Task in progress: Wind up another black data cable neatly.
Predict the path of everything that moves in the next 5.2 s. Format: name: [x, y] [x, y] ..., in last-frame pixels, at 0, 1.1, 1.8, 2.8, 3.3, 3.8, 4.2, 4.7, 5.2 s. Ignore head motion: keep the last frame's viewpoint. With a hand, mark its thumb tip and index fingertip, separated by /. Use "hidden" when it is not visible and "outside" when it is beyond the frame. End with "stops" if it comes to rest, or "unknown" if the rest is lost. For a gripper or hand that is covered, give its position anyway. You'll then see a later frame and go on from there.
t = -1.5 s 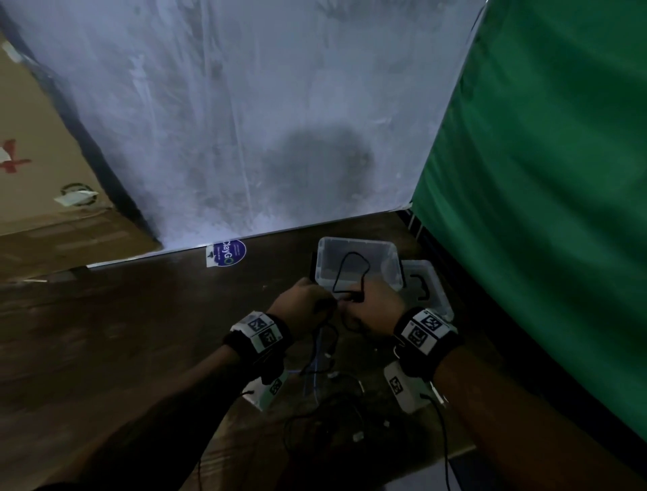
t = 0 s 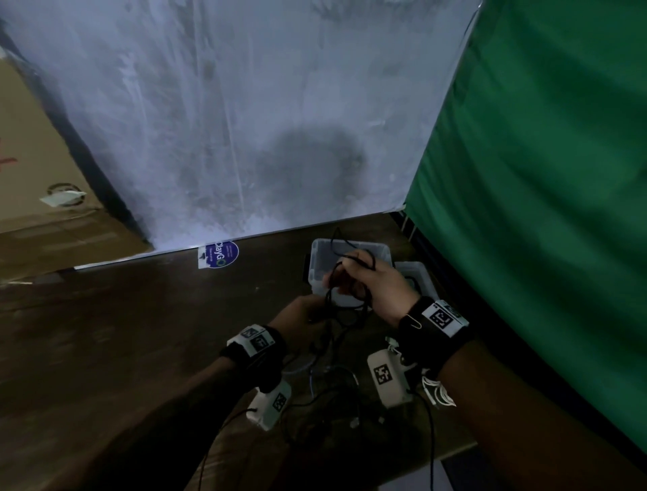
black USB cable: [350, 283] [408, 280] [361, 305] [355, 286] [387, 280] [361, 276] [382, 276] [353, 273] [379, 271]
loose black cable: [323, 337] [276, 338] [252, 402] hidden hidden hidden hidden hidden hidden
blue cable: [308, 373] [283, 404] [276, 429] stops
left hand: [330, 322]/[341, 309] [270, 333]/[273, 323] [347, 274]/[352, 288] [354, 265]/[364, 260] [384, 278]/[400, 283] [365, 262]/[368, 276] [384, 264]/[402, 267] [357, 254]/[360, 269] [382, 250]/[400, 255]
right hand: [346, 259]/[334, 267] [387, 258]/[392, 271] [374, 344]/[387, 345] [355, 318]/[346, 327] [408, 265]/[399, 269] [384, 289]/[374, 299] [405, 257]/[395, 266] [365, 293]/[356, 301] [397, 266]/[389, 279]

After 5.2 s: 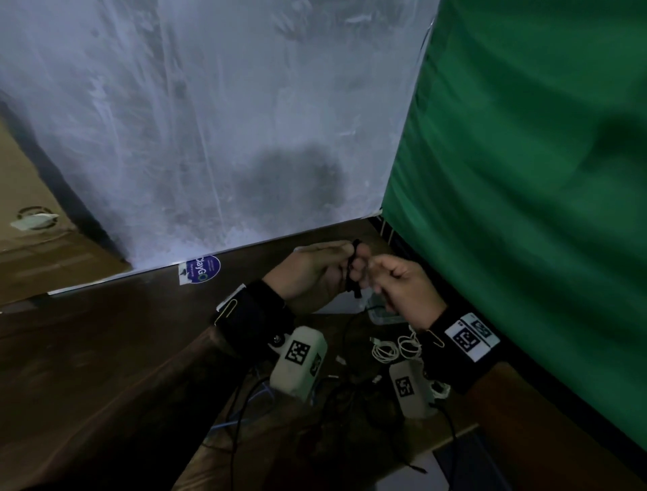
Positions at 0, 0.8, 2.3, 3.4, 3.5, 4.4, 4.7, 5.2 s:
black USB cable: [353, 269] [359, 284] [340, 291] [345, 296] [352, 306] [312, 272] [337, 280] [348, 284]
left hand: [353, 249]/[371, 254] [359, 275]/[375, 285] [342, 281]/[352, 293] [346, 284]/[355, 298] [356, 291]/[369, 306] [301, 241]/[292, 262] [328, 253]/[318, 276] [342, 259]/[335, 283]
right hand: [369, 265]/[362, 277] [376, 260]/[375, 270] [347, 297]/[344, 307] [357, 294]/[353, 305] [365, 286]/[366, 298] [348, 311]/[335, 307] [337, 296]/[325, 286] [352, 299]/[364, 313]

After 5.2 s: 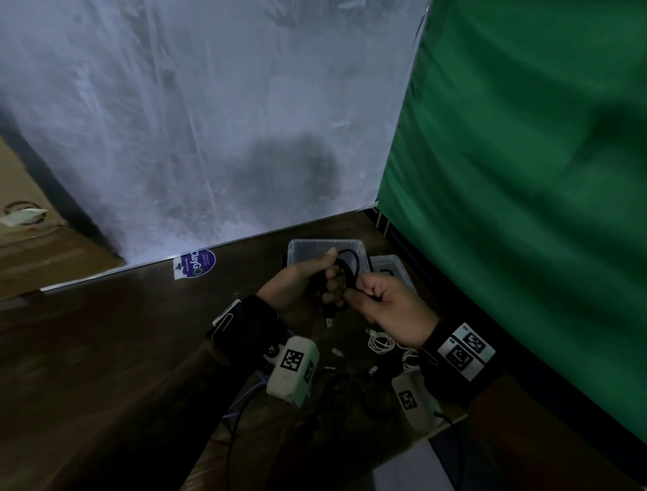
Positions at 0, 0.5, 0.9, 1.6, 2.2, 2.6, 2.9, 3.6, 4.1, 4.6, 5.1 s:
black USB cable: [343, 276] [324, 266] [330, 277] [338, 278] [352, 277] [347, 288] [352, 315] [348, 277] [351, 288] [358, 282] [358, 280]
left hand: [337, 251]/[329, 276] [313, 231]/[315, 257] [323, 247]/[316, 270] [329, 249]/[350, 265] [363, 287]/[358, 283] [365, 286]/[364, 289] [358, 282]/[360, 304] [342, 256]/[343, 266] [350, 264]/[366, 269] [353, 261]/[367, 266] [367, 272]/[370, 269]
right hand: [346, 292]/[359, 305] [370, 279]/[364, 290] [378, 271]/[370, 269] [354, 269]/[356, 254] [366, 254]/[365, 264] [364, 263]/[360, 276] [396, 233]/[393, 251] [395, 269]/[388, 263] [360, 276]/[362, 259] [367, 258]/[374, 273] [376, 252]/[378, 266]

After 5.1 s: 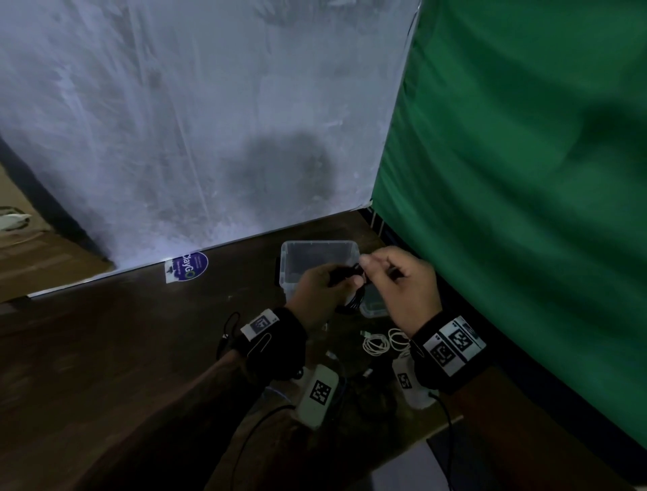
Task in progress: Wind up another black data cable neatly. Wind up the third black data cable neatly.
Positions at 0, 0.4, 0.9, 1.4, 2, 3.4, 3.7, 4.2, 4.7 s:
black USB cable: [349, 285] [347, 297] [355, 289] [357, 299] [361, 311] [365, 345] [347, 345] stops
black USB cable: [341, 402] [341, 402] [341, 402] [341, 402] [341, 402] [341, 402] [334, 379] [321, 362] [321, 315]
left hand: [358, 277]/[361, 274] [352, 272]/[355, 288] [353, 274]/[352, 274] [352, 286]/[352, 280] [358, 294]/[370, 292] [332, 393]/[328, 379] [331, 377]/[328, 366] [315, 356]/[317, 351] [320, 336]/[325, 334]
right hand: [367, 256]/[369, 271] [365, 266]/[357, 274] [404, 246]/[401, 248] [361, 283]/[349, 292] [360, 302]/[355, 303] [378, 349]/[370, 349] [365, 349]/[356, 348] [344, 329]/[345, 334] [363, 279]/[357, 290]

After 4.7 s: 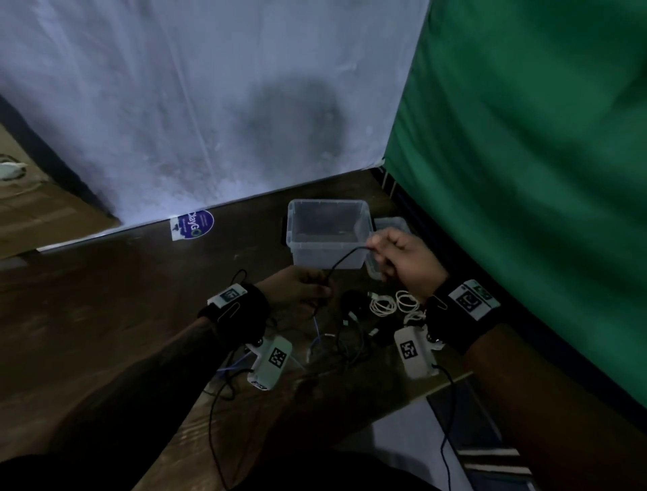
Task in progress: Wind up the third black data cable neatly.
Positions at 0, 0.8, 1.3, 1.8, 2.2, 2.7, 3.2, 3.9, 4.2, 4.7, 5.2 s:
black USB cable: [330, 273] [323, 244] [321, 235] [312, 225] [312, 223] [329, 232] [341, 234] [240, 174] [269, 208] [357, 237] [323, 239]
left hand: [327, 294]/[332, 292] [325, 237]/[329, 233] [313, 239]/[325, 253] [314, 194]/[325, 194] [310, 205]/[324, 202] [324, 209]/[340, 211] [343, 225]/[358, 231] [228, 150]/[231, 140] [264, 186]/[276, 187] [353, 227]/[365, 238] [319, 225]/[332, 235]
right hand: [374, 237]/[367, 248] [344, 232]/[342, 237] [388, 195]/[384, 203] [325, 265]/[318, 257] [343, 259]/[332, 243] [346, 256]/[340, 252] [363, 223]/[353, 220] [333, 291]/[325, 286] [358, 242]/[350, 242] [388, 217]/[386, 221] [339, 268]/[327, 261]

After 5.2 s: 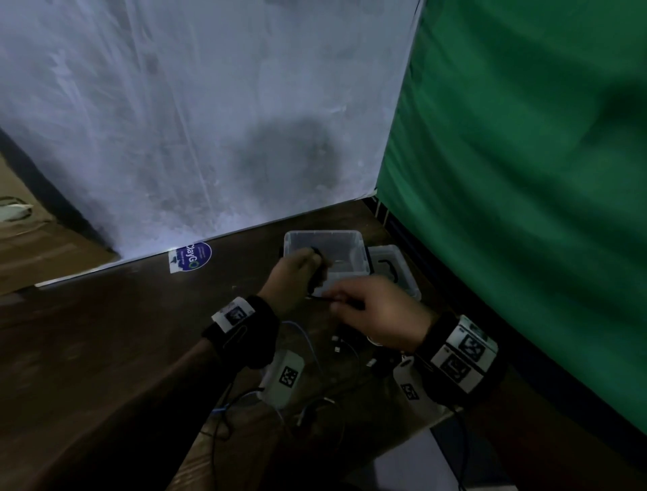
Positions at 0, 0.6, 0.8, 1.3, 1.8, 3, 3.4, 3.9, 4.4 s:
black USB cable: [316, 273] [326, 278] [330, 276] [336, 274] [335, 272] [352, 282] [351, 283] [351, 287] [347, 275]
left hand: [313, 259]/[326, 269] [328, 253]/[312, 275] [328, 250]/[312, 273] [330, 247]/[332, 266] [328, 244]/[329, 262] [353, 268]/[357, 264] [357, 273]/[366, 274] [358, 275]/[363, 276] [351, 269]/[357, 272]
right hand: [332, 302]/[320, 295] [356, 281]/[341, 278] [343, 275]/[330, 269] [350, 265]/[344, 267] [363, 262]/[355, 249] [359, 249]/[358, 256] [353, 262]/[358, 260] [378, 236]/[376, 246] [396, 244]/[391, 242]

